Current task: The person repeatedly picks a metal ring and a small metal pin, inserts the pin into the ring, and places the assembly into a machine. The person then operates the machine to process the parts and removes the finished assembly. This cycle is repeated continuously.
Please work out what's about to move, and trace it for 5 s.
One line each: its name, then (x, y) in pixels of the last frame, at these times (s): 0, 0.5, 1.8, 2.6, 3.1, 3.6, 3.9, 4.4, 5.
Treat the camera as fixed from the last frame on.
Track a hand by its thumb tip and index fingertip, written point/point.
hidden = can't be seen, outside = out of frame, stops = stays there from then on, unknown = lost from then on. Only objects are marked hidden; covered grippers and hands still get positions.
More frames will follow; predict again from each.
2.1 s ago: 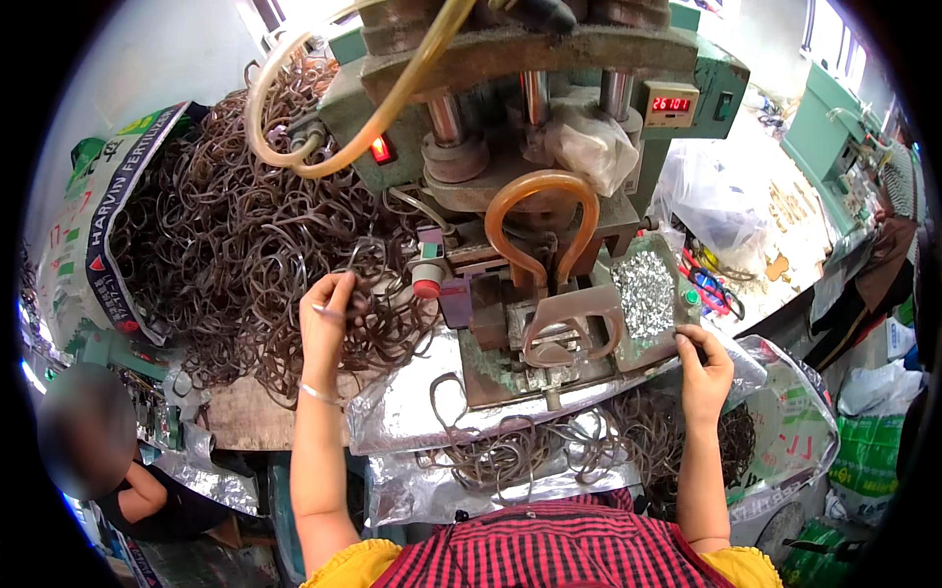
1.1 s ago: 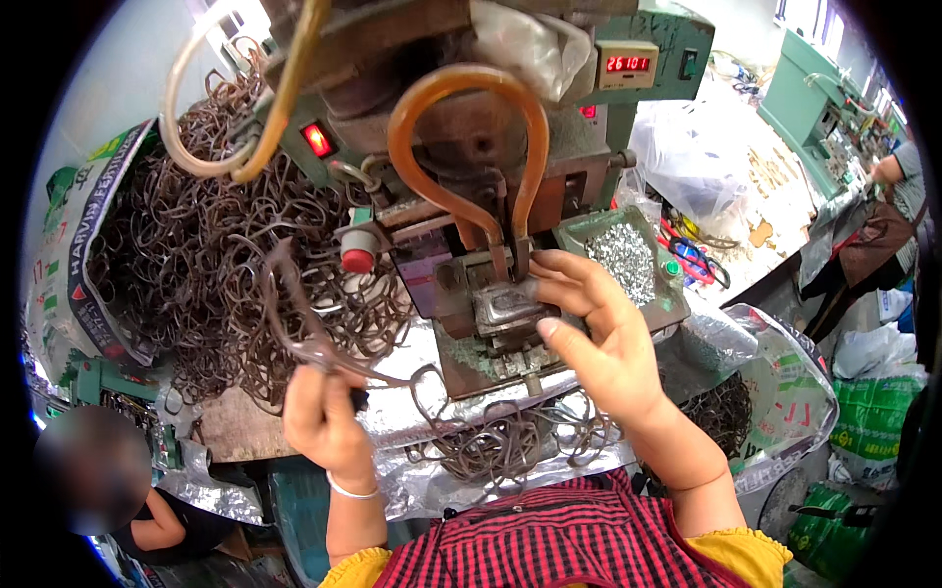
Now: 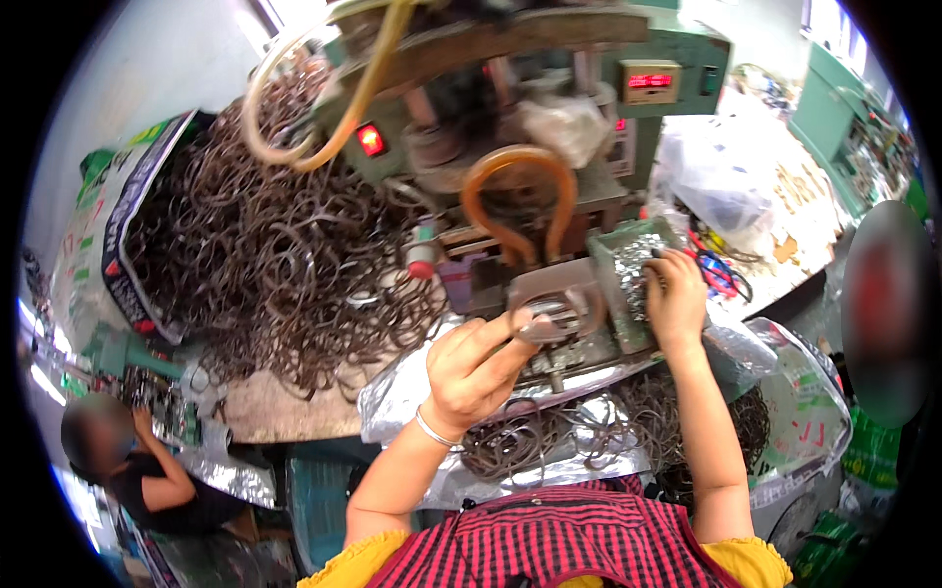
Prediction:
brown ring frame: hidden hidden (358, 292) (395, 325) (528, 305) (561, 304) (580, 303) (580, 303) (537, 308)
left hand: (506, 345)/(514, 335) (464, 317)/(443, 296) (343, 312)/(337, 303) (420, 354)/(419, 325) (518, 321)/(536, 328) (528, 339)/(542, 329) (328, 371)/(319, 363) (284, 247)/(287, 257) (380, 318)/(354, 281)
right hand: (654, 275)/(655, 267) (638, 270)/(640, 261) (565, 309)/(570, 255) (641, 284)/(650, 280) (653, 262)/(656, 262) (625, 277)/(622, 264) (660, 279)/(665, 276) (671, 291)/(671, 282) (565, 285)/(572, 257)

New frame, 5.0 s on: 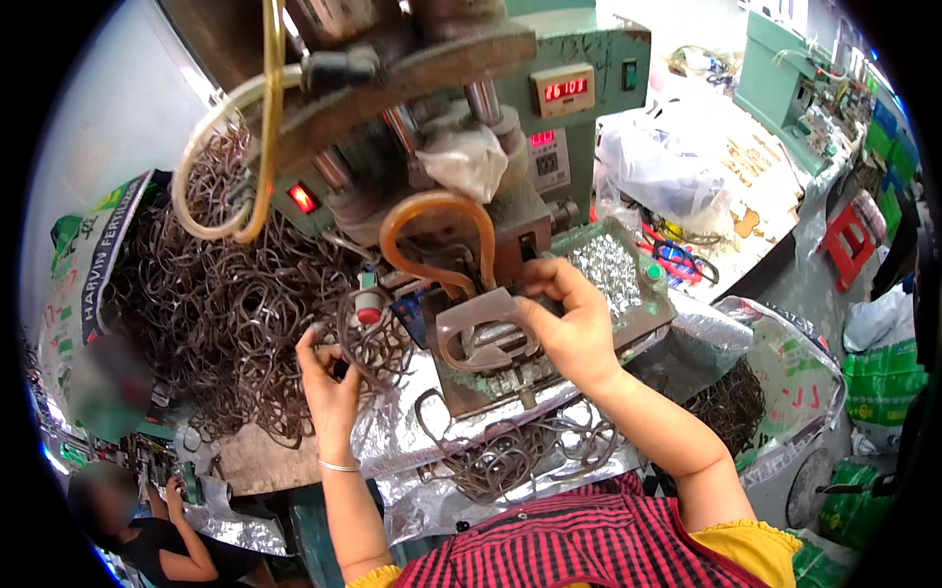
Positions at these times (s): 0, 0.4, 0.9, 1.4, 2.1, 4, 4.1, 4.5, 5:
smartphone: (411, 313) (411, 313) (411, 313) (411, 313) (411, 313) (411, 313) (411, 313) (415, 284) (415, 283)
brown ring frame: (368, 338) (289, 353) (492, 329) (482, 336) (482, 336) hidden hidden hidden hidden
brown ring frame: hidden hidden hidden hidden hidden (490, 327) (494, 324) (525, 314) (525, 314)
left hand: (349, 358)/(318, 325) (327, 371)/(306, 347) (476, 353)/(491, 353) (439, 369)/(440, 356) (261, 247)/(255, 259) (469, 361)/(489, 346) (467, 363)/(486, 346) (439, 311)/(384, 275) (439, 307)/(387, 260)
right hand: (516, 301)/(519, 272) (512, 326)/(509, 279) (604, 269)/(610, 261) (625, 270)/(624, 258) (625, 296)/(624, 285) (602, 262)/(606, 260) (602, 261)/(607, 259) (597, 262)/(603, 261) (612, 291)/(612, 283)

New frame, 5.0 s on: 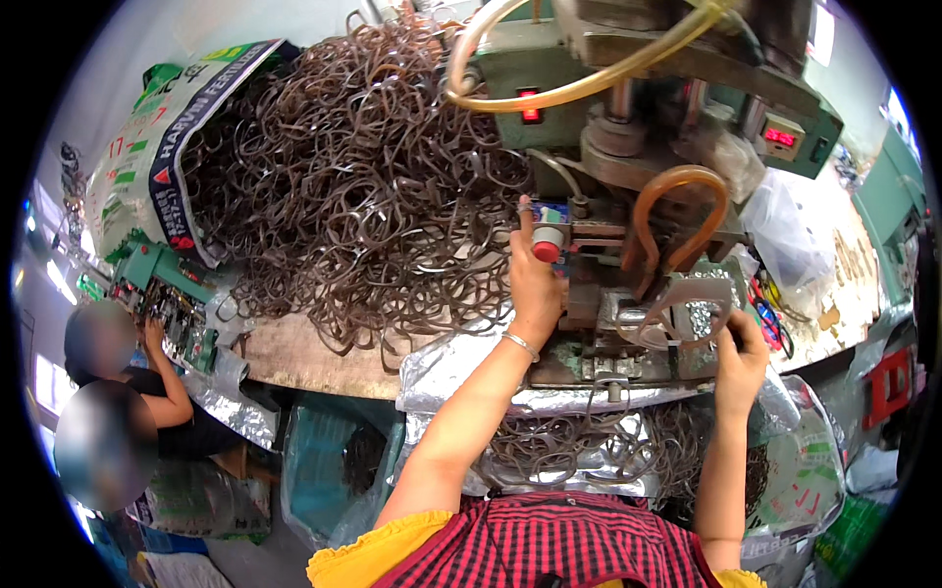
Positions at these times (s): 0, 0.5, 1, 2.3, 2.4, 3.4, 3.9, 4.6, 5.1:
smartphone: (551, 240) (559, 256) (559, 256) (541, 256) (545, 242) hidden hidden hidden (571, 260)
brown ring frame: (686, 313) (648, 307) hidden hidden hidden hidden hidden hidden hidden
brown ring frame: hidden hidden (485, 261) (657, 314) (657, 314) (605, 306) hidden hidden hidden
brown ring frame: hidden hidden hidden hidden hidden hidden (458, 288) (479, 293) (575, 296)
left hand: (550, 272)/(524, 207) (412, 245)/(417, 235) (530, 321)/(543, 303) (547, 279)/(513, 223) (554, 268)/(521, 205) (439, 230)/(427, 238) (455, 302)/(432, 278) (519, 327)/(537, 305) (591, 325)/(635, 320)
right hand: (719, 324)/(720, 317) (648, 295)/(664, 259) (683, 311)/(686, 272) (717, 307)/(720, 301) (716, 303)/(716, 294) (649, 296)/(663, 263) (665, 334)/(676, 289) (725, 315)/(729, 311) (709, 312)/(715, 310)

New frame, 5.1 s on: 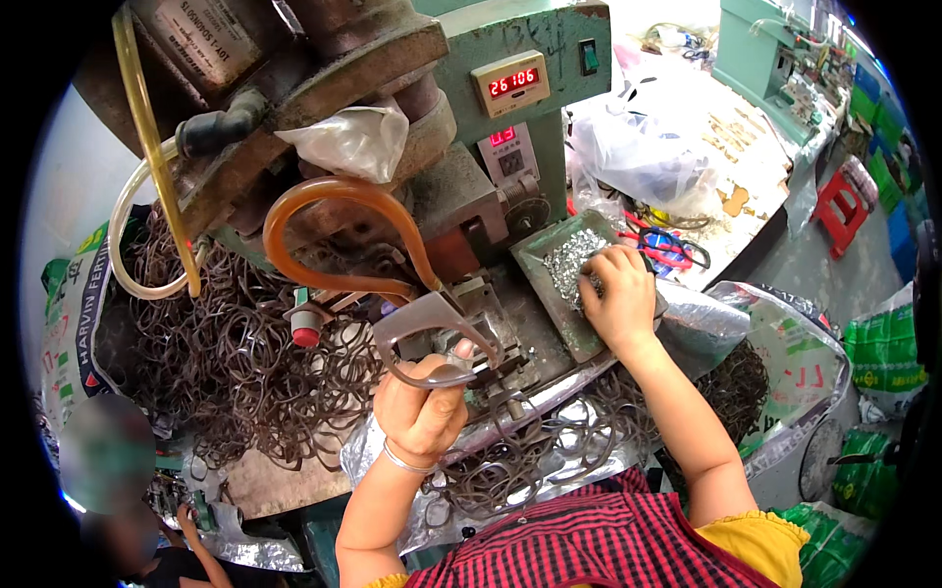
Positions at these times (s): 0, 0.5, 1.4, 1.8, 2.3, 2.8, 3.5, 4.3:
smartphone: (390, 306) (390, 306) (390, 306) (390, 306) (390, 306) (390, 306) (390, 306) (393, 365)
brown ring frame: (434, 341) (440, 356) (519, 316) (519, 316) (466, 342) hidden hidden hidden
brown ring frame: hidden hidden hidden (352, 360) (289, 361) (417, 331) (437, 351) (506, 336)
left hand: (441, 372)/(465, 357) (445, 373)/(473, 364) (347, 361)/(337, 364) (336, 362)/(337, 362) (304, 395)/(283, 374) (423, 387)/(435, 370) (444, 375)/(464, 365) (402, 375)/(403, 379)
right hand: (587, 278)/(591, 273) (610, 250)/(609, 241) (574, 273)/(573, 263) (618, 312)/(614, 301) (489, 312)/(492, 272) (559, 290)/(561, 265) (596, 262)/(603, 258) (593, 279)/(594, 271)

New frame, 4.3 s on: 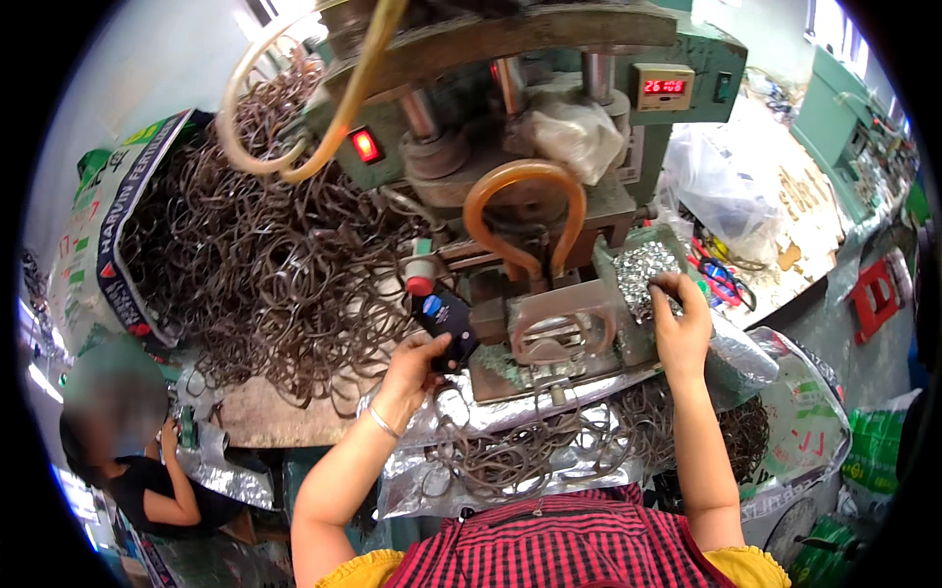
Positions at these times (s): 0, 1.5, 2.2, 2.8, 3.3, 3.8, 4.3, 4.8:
smartphone: (443, 323) (470, 263) stops
brown ring frame: hidden (390, 321) (348, 248) (351, 250) (358, 304) (507, 321) (520, 314) (632, 289)
left hand: (446, 336)/(444, 341) (376, 320)/(372, 312) (387, 290)/(366, 252) (385, 290)/(348, 245) (427, 332)/(414, 295) (516, 342)/(560, 334) (512, 344)/(542, 341) (463, 458)/(466, 433)
right hand: (658, 292)/(660, 284) (601, 297)/(597, 289) (559, 307)/(558, 289) (549, 308)/(550, 268) (576, 343)/(579, 259) (651, 300)/(660, 299) (622, 300)/(620, 282) (659, 277)/(659, 268)

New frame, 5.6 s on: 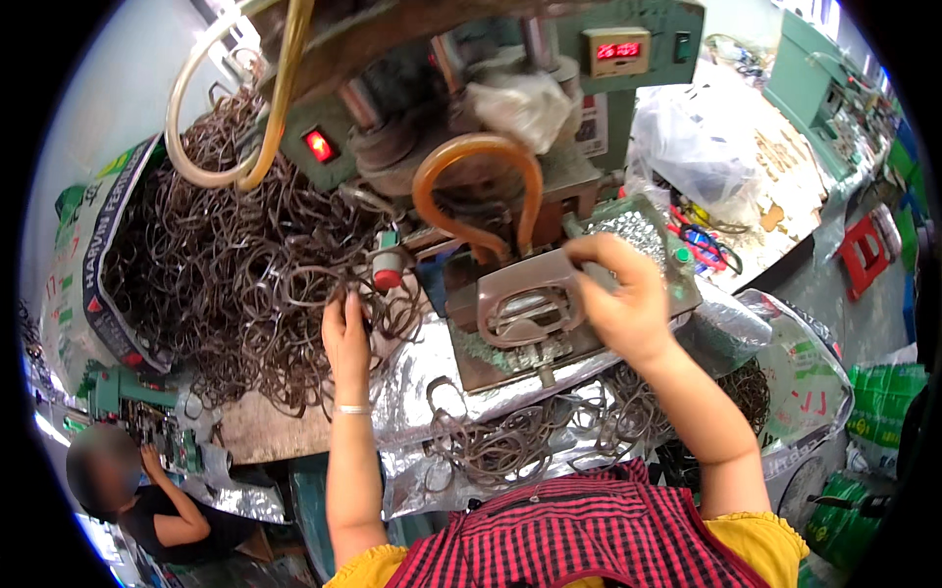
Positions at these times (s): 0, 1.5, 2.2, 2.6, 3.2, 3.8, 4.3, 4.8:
brown ring frame: hidden (569, 286) (524, 306) (524, 306) hidden hidden hidden hidden
brown ring frame: hidden hidden (390, 303) (382, 302) (328, 298) (487, 301) (547, 291) (515, 301)
left hand: (352, 295)/(357, 292) (510, 344)/(518, 336) (384, 328)/(381, 314) (381, 333)/(350, 303) (328, 329)/(307, 310) (496, 329)/(525, 317) (498, 348)/(509, 328) (393, 291)/(394, 277)
right hand: (568, 274)/(564, 256) (646, 234)/(648, 228) (666, 280)/(666, 269) (601, 285)/(596, 271) (528, 283)/(529, 238) (626, 253)/(632, 247) (636, 239)/(636, 232) (611, 253)/(611, 243)

